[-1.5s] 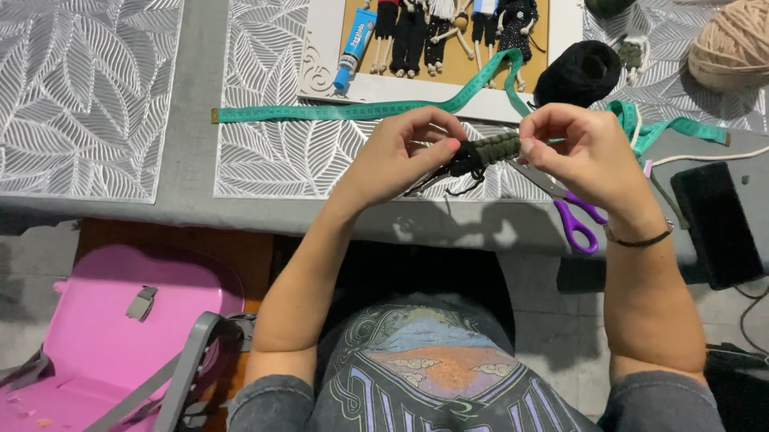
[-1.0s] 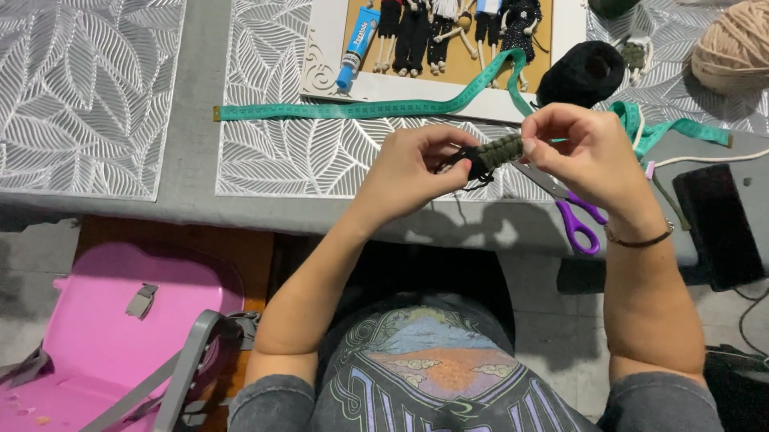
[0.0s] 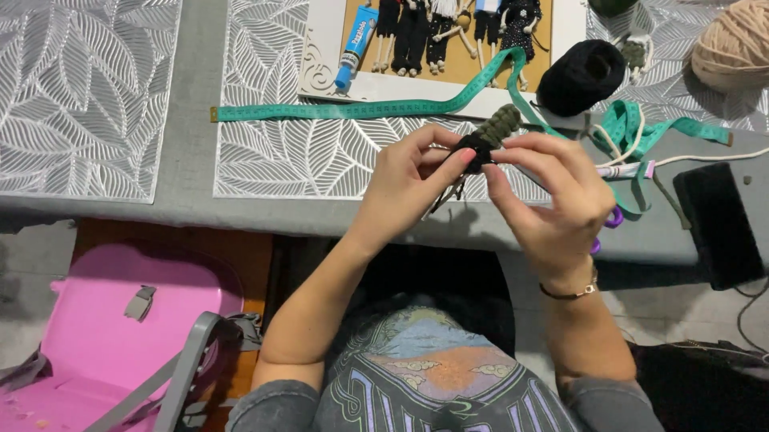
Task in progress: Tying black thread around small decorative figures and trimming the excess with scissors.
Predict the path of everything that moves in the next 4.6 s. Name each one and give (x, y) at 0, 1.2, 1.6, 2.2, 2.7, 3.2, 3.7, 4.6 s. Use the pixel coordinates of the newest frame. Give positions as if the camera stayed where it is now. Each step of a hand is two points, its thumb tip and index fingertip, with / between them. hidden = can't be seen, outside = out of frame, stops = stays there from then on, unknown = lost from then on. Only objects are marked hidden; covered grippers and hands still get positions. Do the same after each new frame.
green and black macrame doll body: (483, 139) (497, 180) (502, 183) (495, 170) (493, 142) (494, 147) (500, 139) (500, 135)
left hand: (470, 157)/(460, 155) (494, 195)/(482, 185) (498, 195)/(488, 185) (489, 187)/(483, 175) (470, 165)/(473, 149) (484, 172)/(484, 150) (468, 162)/(468, 147) (470, 149)/(468, 153)
right hand: (490, 159)/(499, 156) (518, 180)/(514, 175) (513, 190)/(521, 177) (586, 225)/(574, 226) (526, 199)/(572, 140) (498, 149)/(541, 97) (505, 138)/(546, 88) (490, 152)/(524, 94)

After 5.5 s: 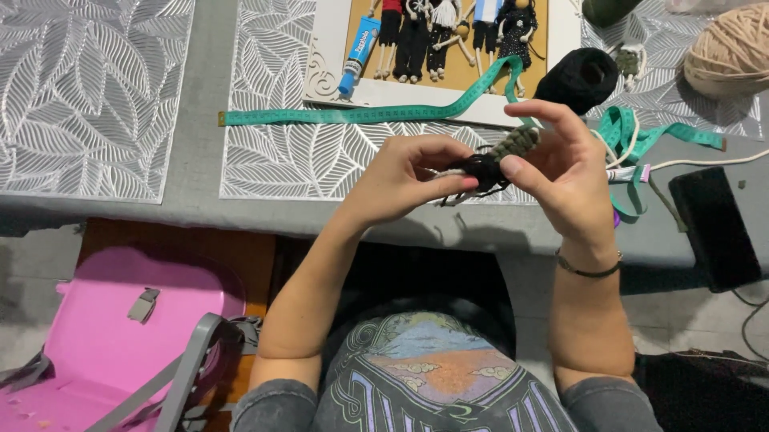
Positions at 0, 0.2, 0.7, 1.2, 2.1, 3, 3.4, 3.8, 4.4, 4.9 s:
green and black macrame doll body: (499, 157) (496, 163) (497, 165) (484, 157) (482, 161) (484, 159) (483, 163) (486, 154) (390, 146) (434, 142)
left hand: (476, 185)/(482, 162) (473, 188)/(482, 169) (472, 177)/(477, 161) (460, 178)/(460, 161) (462, 185)/(453, 174) (462, 180)/(462, 169) (468, 182)/(468, 180) (476, 187)/(473, 175) (388, 169)/(416, 169) (430, 166)/(444, 160)
right hand: (504, 158)/(514, 107) (498, 165)/(504, 120) (500, 167)/(501, 128) (488, 164)/(492, 123) (482, 165)/(490, 128) (487, 159)/(498, 128) (485, 161)/(497, 131) (485, 157)/(499, 126) (474, 171)/(474, 164) (711, 154)/(708, 153)

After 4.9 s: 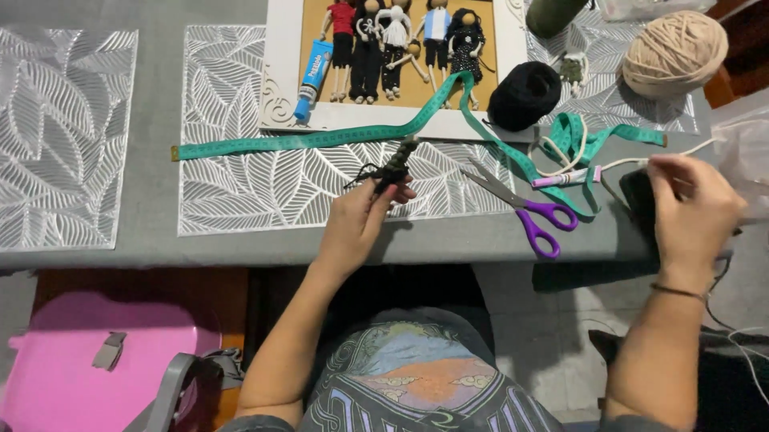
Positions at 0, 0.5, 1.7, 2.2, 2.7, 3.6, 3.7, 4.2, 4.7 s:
green and black macrame doll body: (395, 167) (450, 186) (425, 200) (426, 200) (427, 199) (428, 199) (427, 199) stops
left hand: (393, 192)/(407, 184) (435, 214)/(431, 216) (413, 206)/(409, 205) (417, 207)/(414, 201) (423, 204)/(421, 202) (423, 196)/(419, 190) (418, 203)/(416, 196) (413, 214)/(422, 202) (407, 218)/(421, 199)
right hand: (657, 163)/(654, 162) (476, 178)/(466, 151) (434, 207)/(430, 202) (433, 208)/(430, 205) (434, 207)/(429, 203) (439, 208)/(433, 206) stops

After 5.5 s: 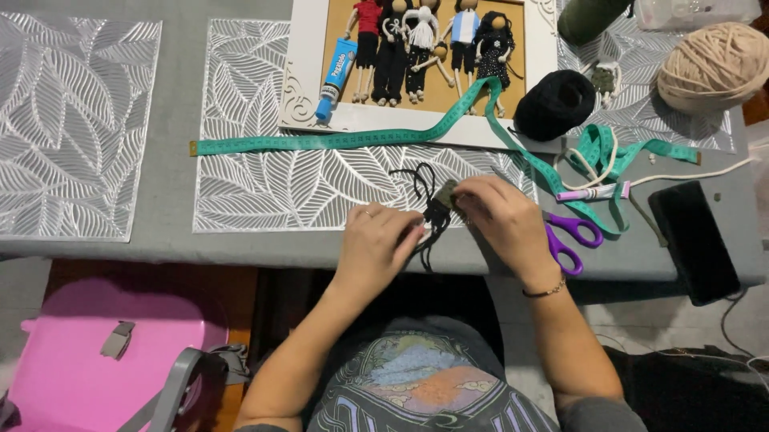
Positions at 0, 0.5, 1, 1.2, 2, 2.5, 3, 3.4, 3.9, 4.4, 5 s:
green and black macrame doll body: (441, 203) (437, 200) (440, 200) (440, 196) (440, 198) (440, 198) (441, 197) (440, 203) (439, 203) (440, 208) (456, 195)
left hand: (420, 231)/(422, 217) (423, 200)/(426, 184) (427, 201)/(432, 184) (425, 202)/(424, 185) (415, 196)/(404, 193) (431, 207)/(424, 205) (418, 213)/(415, 206) (417, 207)/(407, 203) (416, 214)/(410, 202) (435, 214)/(434, 202) (450, 222)/(458, 204)
right hand: (459, 201)/(455, 191) (449, 214)/(456, 209) (449, 214)/(449, 201) (455, 213)/(448, 200) (466, 220)/(449, 202) (467, 222)/(452, 208) (470, 218)/(448, 204) (514, 220)/(511, 198) (459, 226)/(464, 217) (447, 231)/(451, 194) (495, 191)/(481, 197)

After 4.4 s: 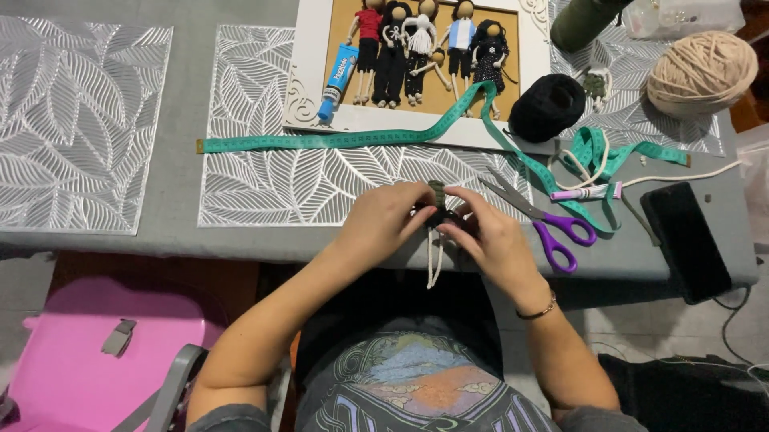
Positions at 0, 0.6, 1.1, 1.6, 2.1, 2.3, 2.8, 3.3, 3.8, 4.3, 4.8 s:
green and black macrame doll body: (437, 205) (452, 191) (452, 167) (444, 157) (449, 167) (448, 167) (459, 162) (452, 158) (446, 156) (445, 156) (439, 158)
left hand: (432, 211)/(431, 198) (446, 217)/(454, 201) (450, 177)/(454, 167) (439, 162)/(447, 154) (423, 175)/(445, 173) (442, 178)/(467, 169) (432, 180)/(453, 193) (434, 161)/(432, 202) (428, 164)/(444, 162) (429, 163)/(440, 155) (419, 166)/(435, 163)
right hand: (444, 228)/(447, 191) (490, 188)/(477, 194) (454, 188)/(448, 183) (480, 181)/(483, 161) (459, 158)/(471, 123) (454, 160)/(463, 125) (466, 154)/(475, 119) (464, 154)/(472, 121) (453, 152)/(461, 118) (455, 152)/(460, 119) (440, 151)/(448, 119)

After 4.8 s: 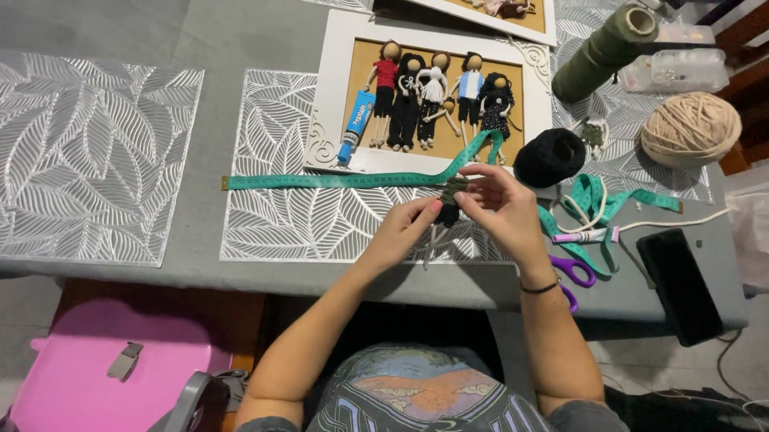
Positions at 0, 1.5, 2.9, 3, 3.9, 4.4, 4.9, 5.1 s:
green and black macrame doll body: (452, 200) (448, 197) (471, 208) (472, 211) (472, 217) (466, 228) (469, 245) (473, 248)
wooden bead doll head with cord arms: (448, 104) (482, 158) (501, 184) (504, 186) (502, 189) (498, 201) (494, 215) (494, 215)
left hand: (433, 207)/(447, 204) (431, 210)/(441, 206) (450, 215)/(458, 208) (445, 210)/(458, 217) (456, 224)/(461, 215) (451, 241)/(452, 216) (466, 257)/(461, 237) (464, 257)/(462, 239)
right hand: (454, 196)/(462, 167) (483, 174)/(483, 149) (498, 194)/(500, 167) (499, 194)/(502, 168) (496, 198)/(497, 174) (471, 231)/(468, 203) (479, 249)/(488, 230) (476, 250)/(484, 238)

